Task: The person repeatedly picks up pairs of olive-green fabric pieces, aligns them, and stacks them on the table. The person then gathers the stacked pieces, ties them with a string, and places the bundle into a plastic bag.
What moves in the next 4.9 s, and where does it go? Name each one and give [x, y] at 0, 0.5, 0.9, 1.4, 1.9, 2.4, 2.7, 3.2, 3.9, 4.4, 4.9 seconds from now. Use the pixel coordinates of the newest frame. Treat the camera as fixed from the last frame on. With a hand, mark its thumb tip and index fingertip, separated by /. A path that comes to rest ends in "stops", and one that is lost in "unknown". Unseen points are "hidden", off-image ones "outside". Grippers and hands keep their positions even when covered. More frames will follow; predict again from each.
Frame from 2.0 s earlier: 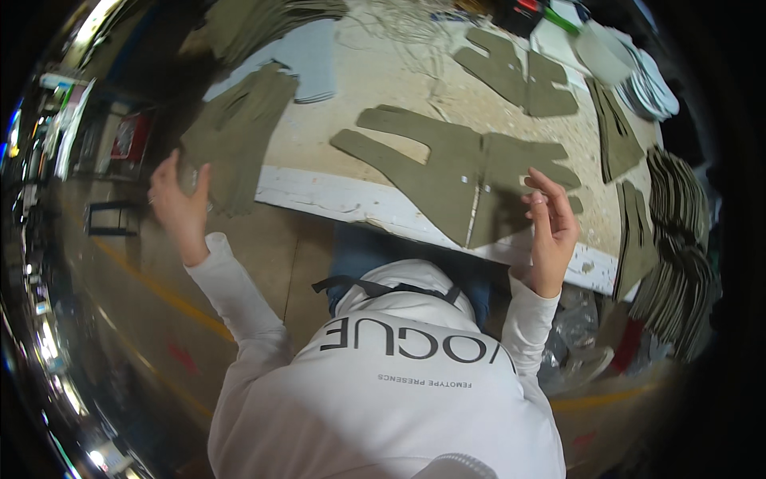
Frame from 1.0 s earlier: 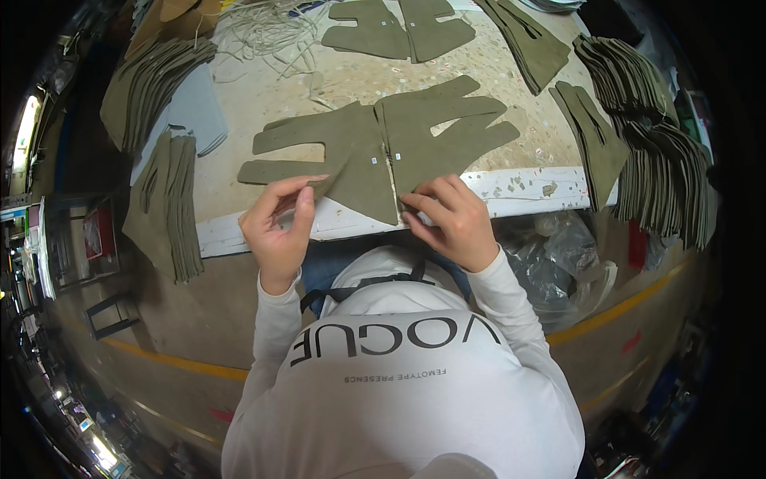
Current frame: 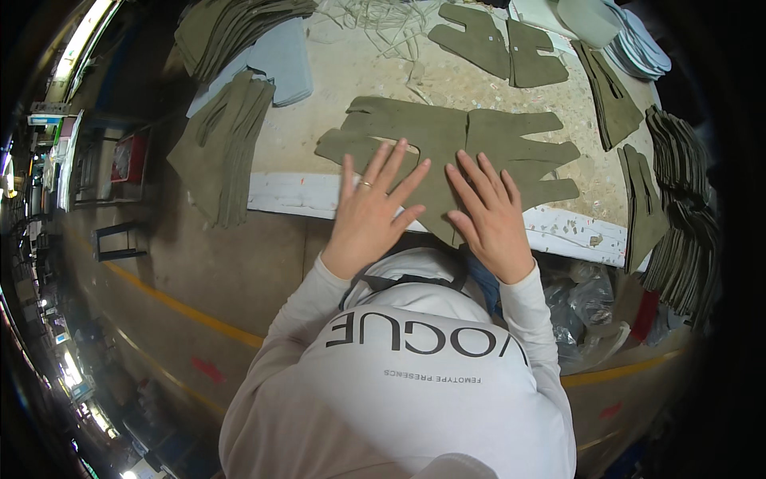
long olive fabric piece: [419, 162] [438, 170] [438, 170] [438, 170] [438, 170] [408, 170] [405, 169] [395, 162] [395, 162] [423, 197] [473, 193]
long olive fabric piece: [503, 170] [513, 178] [513, 178] [513, 178] [513, 178] [513, 184] [514, 185] [512, 181] [367, 169] [366, 165] [398, 196]
short notched olive fabric piece: [479, 42] [479, 42] [480, 38] [439, 47] [433, 138] [440, 163] [441, 162] [441, 160] [441, 160] [439, 164] [496, 183]
short notched olive fabric piece: [533, 56] [533, 56] [532, 54] [574, 75] [499, 145] [491, 169] [489, 170] [499, 174] [338, 154] [337, 154] [379, 187]
left hand: [420, 209]/[425, 163] [418, 123]/[418, 81] [487, 74]/[486, 59] outside [417, 197]/[434, 184] [420, 232]/[436, 222] [417, 232]/[434, 223] [439, 225]/[448, 181] [321, 161]/[333, 121] [326, 165]/[332, 125] [358, 208]/[367, 156]
right hand: [452, 218]/[454, 170] [553, 86]/[552, 67] [515, 86]/[519, 69] [612, 54]/[609, 52] [495, 214]/[487, 194] [473, 251]/[470, 233] [475, 252]/[473, 226] [517, 236]/[520, 217] [491, 192]/[501, 149] [454, 214]/[483, 162] [529, 205]/[525, 167]

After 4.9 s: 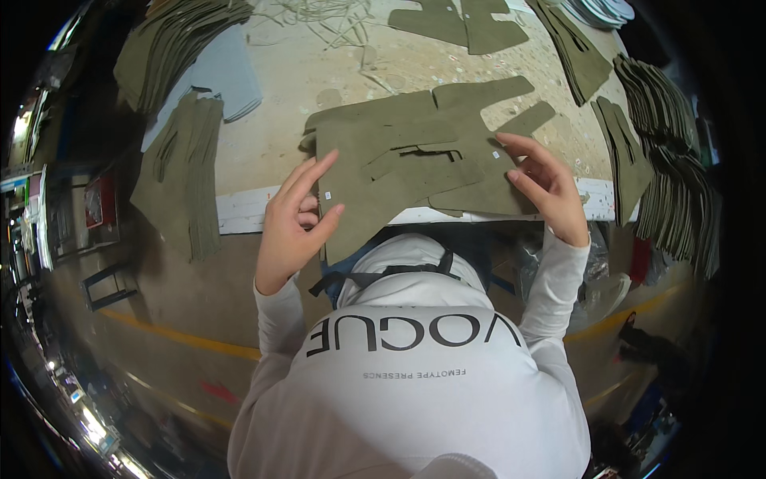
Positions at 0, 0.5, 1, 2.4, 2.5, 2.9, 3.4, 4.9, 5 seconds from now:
long olive fabric piece: [449, 174] [525, 153] [408, 154] [338, 173] [335, 178] [331, 180] [149, 157] hidden hidden
long olive fabric piece: [371, 192] [334, 189] [327, 193] [300, 210] [294, 208] hidden hidden hidden hidden
short notched olive fabric piece: [473, 162] [547, 138] [399, 144] [296, 169] hidden hidden hidden hidden hidden
short notched olive fabric piece: [349, 186] [308, 186] [311, 182] [294, 184] hidden hidden hidden hidden hidden
long olive fabric piece: [479, 114] [479, 114] [479, 114] [479, 114] [479, 114] [479, 114] [479, 114] [478, 137] [478, 136]
left hand: [332, 211]/[331, 155] [289, 207]/[285, 160] [284, 207]/[282, 170] [296, 197]/[277, 151] [296, 194]/[274, 149] [299, 197]/[301, 146] [136, 200]/[108, 172] [398, 172]/[406, 115] [353, 112]/[349, 76]
right hand: [509, 175]/[499, 136] [594, 150]/[575, 91] [469, 140]/[444, 79] [328, 196]/[302, 154] [310, 203]/[295, 157] [380, 145]/[363, 117] [415, 123]/[401, 104] [499, 150]/[494, 122] [529, 104]/[526, 84]

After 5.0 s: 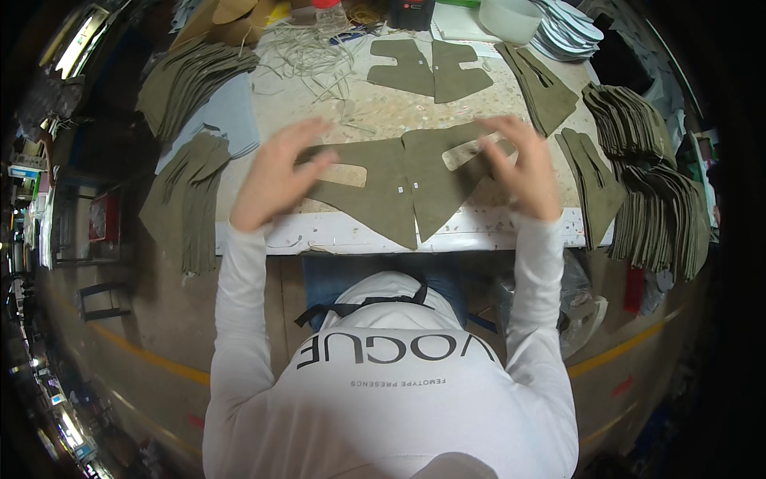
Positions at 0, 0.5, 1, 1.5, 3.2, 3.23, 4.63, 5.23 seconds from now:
long olive fabric piece: [373, 186] [373, 186] [373, 186] [373, 186] [365, 194] [361, 193] [508, 195] [416, 195]
long olive fabric piece: [440, 177] [440, 177] [440, 177] [440, 177] [452, 188] [451, 189] [360, 205] [355, 210]
short notched olive fabric piece: [407, 67] [407, 61] [234, 130] [276, 139] [387, 171] [386, 171] [527, 185] [430, 185]
short notched olive fabric piece: [458, 72] [456, 70] [538, 114] [509, 151] [438, 185] [437, 185] [333, 203] [335, 204]
left hand: [331, 157]/[330, 126] [417, 83]/[414, 71] [226, 120]/[222, 108] [259, 156]/[261, 130] [429, 198]/[438, 171] [423, 201]/[436, 173] [312, 209]/[316, 177] [296, 226]/[298, 200]
right hand: [485, 143]/[482, 125] [473, 76]/[487, 72] [571, 96]/[566, 79] [542, 165]/[552, 125] [425, 259]/[428, 226] [426, 258]/[431, 224] [547, 192]/[543, 147] [457, 187]/[450, 146]

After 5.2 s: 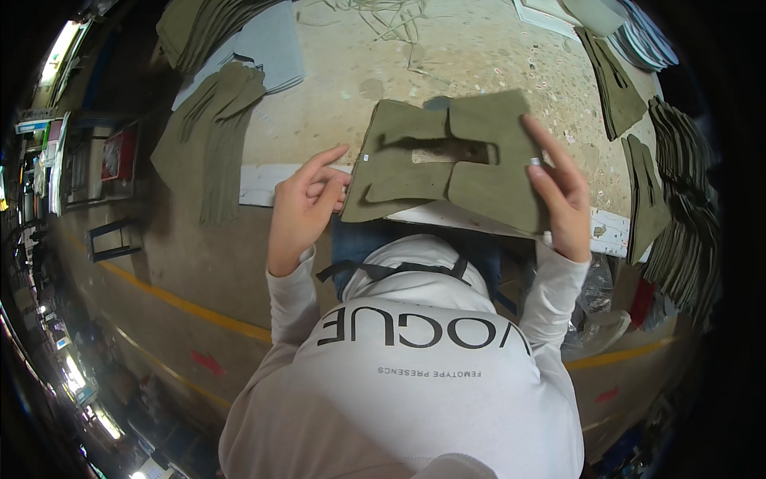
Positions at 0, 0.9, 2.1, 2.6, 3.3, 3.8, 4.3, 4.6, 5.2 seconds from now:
long olive fabric piece: [485, 168] [422, 181] [718, 250] [687, 260] [655, 225] [640, 216] stops
long olive fabric piece: [407, 168] [415, 181] hidden hidden hidden hidden hidden hidden hidden
short notched olive fabric piece: [385, 158] [404, 176] hidden hidden hidden hidden hidden hidden hidden
stack of olive fabric pieces: [206, 141] [206, 141] [206, 141] [206, 141] [206, 141] [211, 140] [215, 142] [209, 178] [520, 99]
left hand: [338, 178]/[343, 148] [381, 205]/[383, 156] [406, 157]/[416, 143] [407, 156]/[419, 146] [227, 167]/[230, 153] [164, 165]/[174, 160] [184, 160]/[193, 148] [166, 179]/[189, 156] [470, 52]/[491, 69]
right hand: [532, 171]/[530, 123] [553, 167]/[547, 109] [640, 204]/[662, 163] [638, 240]/[658, 216] [609, 228]/[627, 207] [588, 197]/[602, 175] [584, 198]/[595, 172] [539, 163]/[539, 140] [574, 167]/[574, 154]

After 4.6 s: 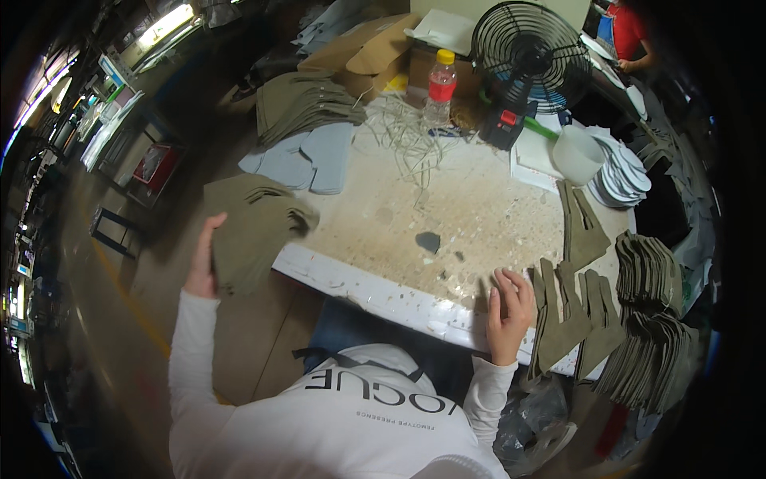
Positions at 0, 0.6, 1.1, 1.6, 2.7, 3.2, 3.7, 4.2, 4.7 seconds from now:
stack of olive fabric pieces: [251, 230] [486, 240] [447, 260] [445, 259] [445, 259] [445, 259] [445, 259] [445, 259] [439, 258]
pale tying string: hidden hidden hidden [407, 165] [498, 168] [520, 236] [503, 178] [475, 199] [441, 194]
left hand: [222, 211]/[242, 206] [451, 202]/[468, 215] [409, 258]/[407, 227] [407, 170]/[401, 163] [374, 107]/[379, 110] [422, 139]/[426, 126] [445, 151]/[441, 161] [445, 185]/[440, 191] [442, 189]/[436, 194]
right hand: [496, 292]/[498, 273] [529, 298]/[531, 287] [488, 300]/[503, 266] [410, 259]/[414, 215] [575, 226]/[561, 250] [544, 226]/[534, 245] [560, 203]/[557, 219] [523, 195]/[516, 209] [441, 191]/[455, 219]

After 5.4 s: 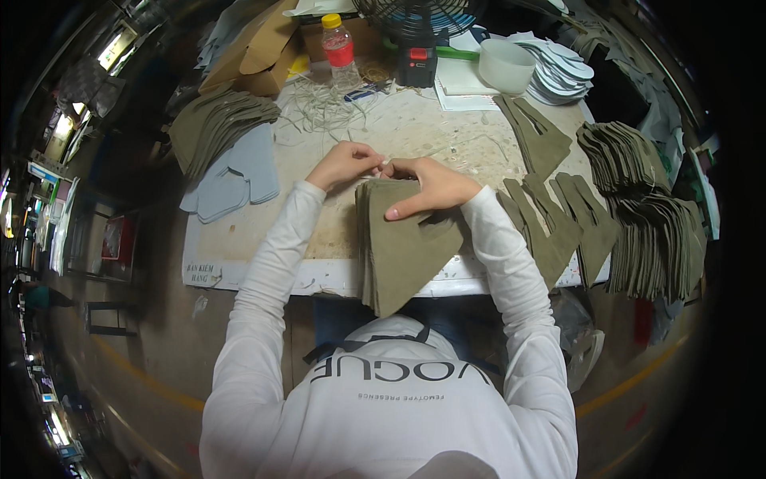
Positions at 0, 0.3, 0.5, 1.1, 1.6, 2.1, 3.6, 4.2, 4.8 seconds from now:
stack of olive fabric pieces: [405, 237] [396, 228] [391, 230] [350, 237] [361, 248] [398, 236] [376, 223] [344, 246] [344, 246]
pale tying string: [381, 165] [353, 149] [368, 136] hidden hidden hidden [430, 137] [390, 145] [329, 211]
left hand: [381, 161]/[382, 168] [356, 203]/[374, 206] [364, 229]/[371, 204] [288, 230]/[336, 209] [267, 214]/[336, 200] [309, 224]/[352, 232] [398, 170]/[391, 169] [348, 208]/[347, 206] [340, 227]/[333, 220]
right hand: [390, 218]/[389, 186] [383, 204]/[378, 176] [370, 201]/[374, 177] [391, 202]/[366, 207] [393, 279]/[364, 280] [479, 214]/[454, 201] [463, 85]/[455, 85] [378, 122]/[391, 110] [291, 194]/[308, 189]

